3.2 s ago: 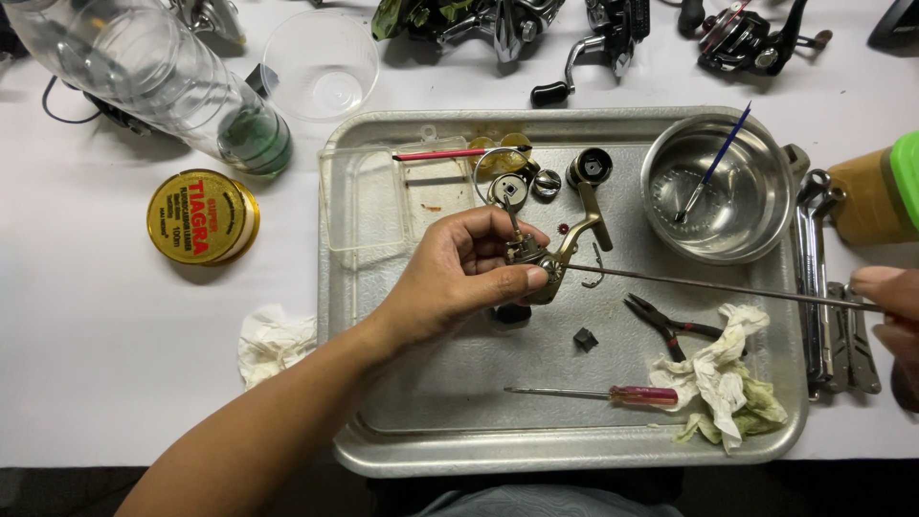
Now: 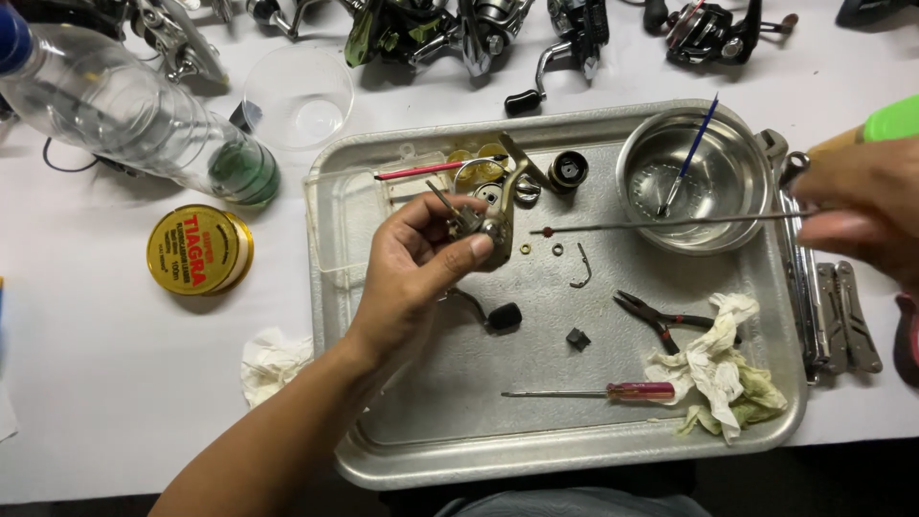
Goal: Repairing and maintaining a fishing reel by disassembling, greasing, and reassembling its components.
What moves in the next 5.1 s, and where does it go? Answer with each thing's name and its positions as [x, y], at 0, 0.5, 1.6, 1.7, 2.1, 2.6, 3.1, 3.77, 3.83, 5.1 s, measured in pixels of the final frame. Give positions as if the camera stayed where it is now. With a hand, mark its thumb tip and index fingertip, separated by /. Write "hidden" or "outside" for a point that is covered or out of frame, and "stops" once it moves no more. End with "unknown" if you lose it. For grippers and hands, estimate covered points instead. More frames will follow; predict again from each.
gold fishing reel body: [490, 234] [367, 170] [328, 146] [326, 145] [342, 144] [414, 179] [538, 293] [534, 303] [535, 303] [546, 315]
long screwdriver with red and clear handle: [725, 220] [556, 399] [538, 419] stops
left hand: [487, 244]/[482, 211] [365, 174]/[351, 148] [330, 147]/[310, 130] [330, 146]/[311, 126] [329, 143]/[330, 124] [397, 175]/[417, 151] [540, 321]/[546, 266] [540, 336]/[525, 292] [541, 338]/[527, 292] [536, 339]/[536, 290]
right hand: [797, 240]/[822, 225] [573, 407]/[586, 393] [425, 233]/[440, 236] [423, 235]/[435, 236] [403, 238]/[414, 242] [498, 242]/[502, 254] [564, 312]/[559, 306] [531, 306]/[532, 307] [527, 307]/[534, 307] [533, 301]/[524, 291]

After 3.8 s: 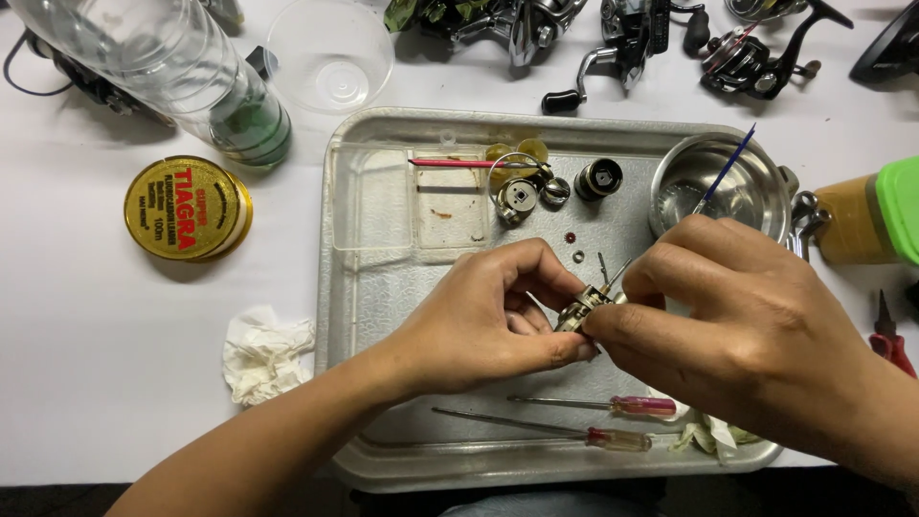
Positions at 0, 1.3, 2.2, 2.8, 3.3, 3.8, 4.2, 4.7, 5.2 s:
gold fishing reel body: [583, 313] [593, 326] [566, 261] [560, 257] [565, 263] [567, 269] [569, 270] [572, 267] [582, 256]
long screwdriver with red and clear handle: [546, 428] [546, 428] [555, 432] [566, 439] [654, 395] [743, 350] [740, 349] [735, 341] [738, 334]
left hand: [589, 350]/[573, 300] [583, 350]/[581, 299] [543, 245]/[549, 232] [540, 250]/[543, 225] [552, 267]/[539, 239] [558, 278]/[542, 246] [560, 279]/[544, 247] [560, 284]/[544, 250] [570, 287]/[554, 250]
right hand: [598, 319]/[601, 319] [607, 314]/[597, 302] [623, 444]/[622, 428] [613, 442]/[619, 430] unknown

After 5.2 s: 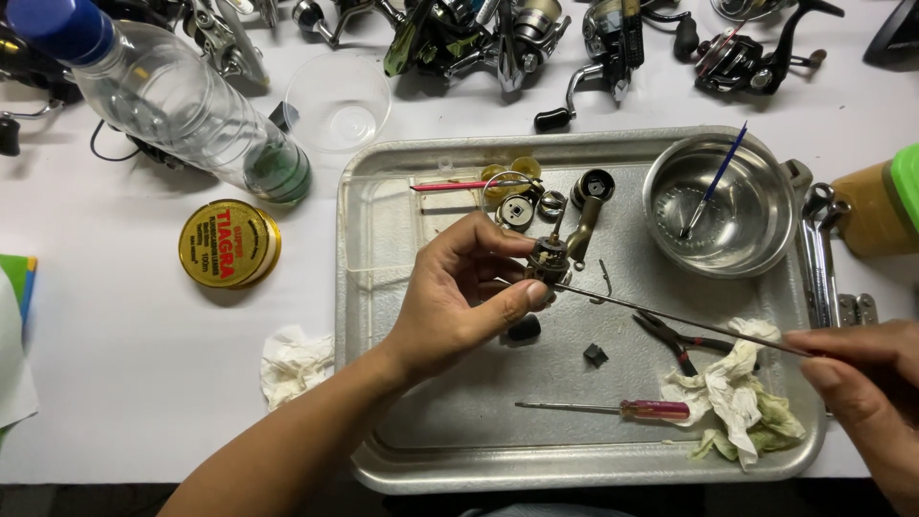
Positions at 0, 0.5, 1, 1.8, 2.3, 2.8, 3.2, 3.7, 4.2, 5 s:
gold fishing reel body: [550, 264] [553, 263] [552, 265] [553, 268] [551, 267] [547, 266] [414, 167] [389, 152] [365, 148] [366, 153]
long screwdriver with red and clear handle: [729, 333] [738, 331] [736, 333] [737, 327] [735, 325] [717, 325] [583, 412] [548, 439] [556, 438] [556, 438]
left hand: [541, 294]/[524, 260] [543, 297]/[526, 259] [543, 297]/[526, 260] [544, 298]/[529, 262] [542, 299]/[525, 263] [539, 297]/[522, 264] [401, 183]/[385, 161] [374, 165]/[364, 151] [347, 158]/[344, 148] [347, 163]/[342, 148]
right hand: [818, 363]/[802, 338] [798, 376]/[842, 324] [828, 355]/[806, 338] [810, 356]/[802, 338] [784, 352]/[826, 323] [794, 347]/[767, 344] [646, 425]/[639, 411] [557, 440]/[572, 425] [458, 276]/[470, 257] [443, 254]/[465, 261]

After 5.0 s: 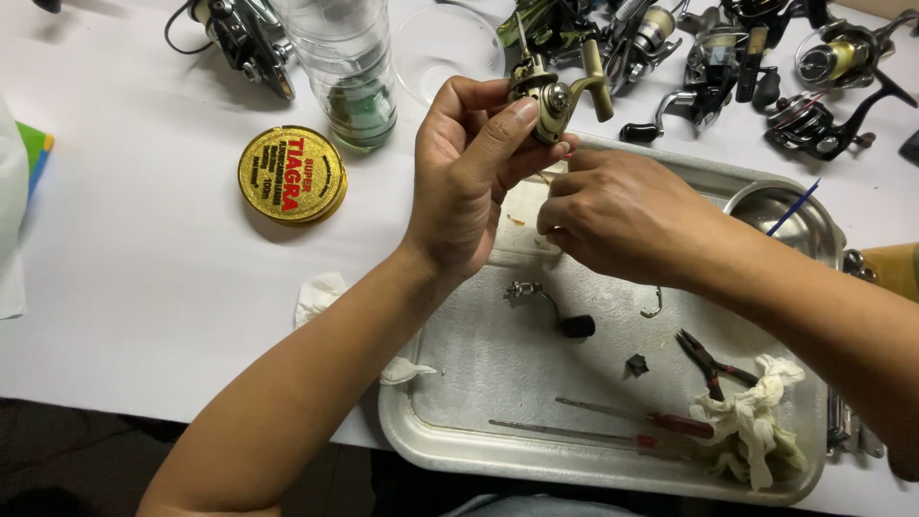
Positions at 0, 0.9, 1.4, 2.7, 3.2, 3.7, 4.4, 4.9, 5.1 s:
gold fishing reel body: [544, 106] [557, 122] [646, 218] [641, 205] [642, 200] [666, 222] [672, 249] [669, 231] [655, 226]
left hand: [528, 111]/[512, 96] [539, 126]/[524, 109] [628, 225]/[613, 189] [636, 213]/[593, 197] [629, 193]/[636, 165] [663, 245]/[665, 200] [670, 271]/[669, 234] [663, 260]/[651, 220] [653, 247]/[643, 213]
right hand: [544, 231]/[564, 243] [550, 232]/[579, 241] [707, 250]/[723, 244] [668, 238]/[675, 238] [718, 250]/[717, 231] [674, 243]/[695, 218] [689, 276]/[706, 261] [666, 364]/[670, 373] [685, 398]/[688, 393]

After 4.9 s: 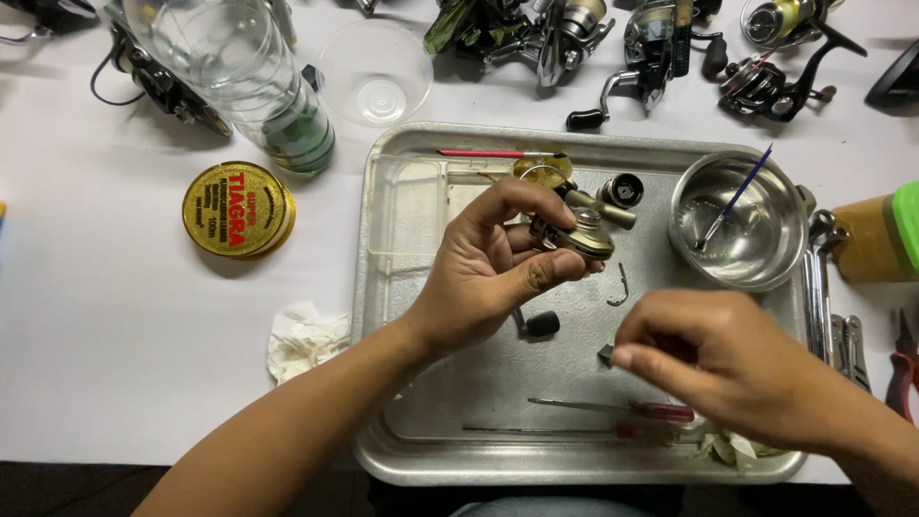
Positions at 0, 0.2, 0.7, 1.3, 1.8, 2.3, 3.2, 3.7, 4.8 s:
gold fishing reel body: [579, 233] [567, 229] [565, 208] [579, 222] [584, 228] [589, 237] [613, 275] [613, 271] [612, 280]
thin curved metal strip: [623, 287] [623, 287] [623, 287] [634, 282] [647, 280] [651, 280] [628, 299] [629, 296] [635, 295]
left hand: [576, 263]/[561, 223] [566, 250]/[556, 217] [561, 239]/[521, 160] [571, 254]/[540, 189] [575, 256]/[545, 193] [577, 264]/[541, 216] [594, 306]/[564, 259] [596, 304]/[561, 254] [596, 305]/[602, 246]
right hand: [615, 361]/[622, 368] [652, 389]/[656, 382] [678, 305]/[673, 293] [620, 306]/[639, 310] [652, 306]/[650, 300] [636, 297]/[655, 257] [624, 312]/[628, 263] [621, 318]/[622, 256] [631, 316]/[634, 277]

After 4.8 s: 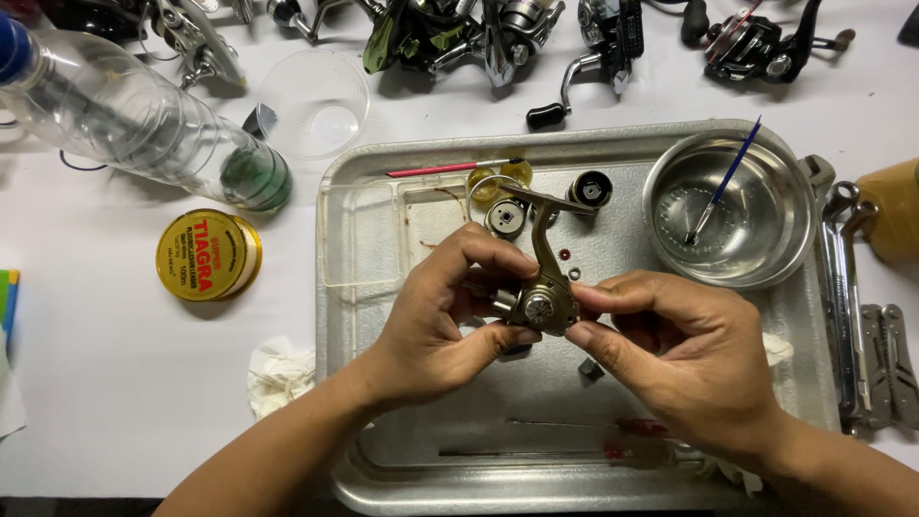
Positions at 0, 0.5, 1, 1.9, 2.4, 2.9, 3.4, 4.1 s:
gold fishing reel body: [544, 304] [545, 295] [536, 299] [539, 315] [541, 319] [539, 311] [530, 309] [525, 306]
thin curved metal strip: [574, 319] [576, 312] [569, 314] [570, 330] [568, 338] [569, 327] [599, 308] [595, 314]
left hand: [534, 331]/[527, 270] [535, 326]/[532, 271] [551, 344]/[525, 273] [550, 356]/[518, 300] [550, 359]/[520, 313] [541, 328]/[506, 320] [540, 336]/[499, 302] [535, 340]/[484, 300]
right hand: [577, 339]/[578, 296] [578, 326]/[575, 283] [572, 332]/[576, 293] [571, 343]/[569, 312] [571, 354]/[570, 333] [573, 332]/[584, 335] [610, 328]/[620, 338] [607, 336]/[619, 345]

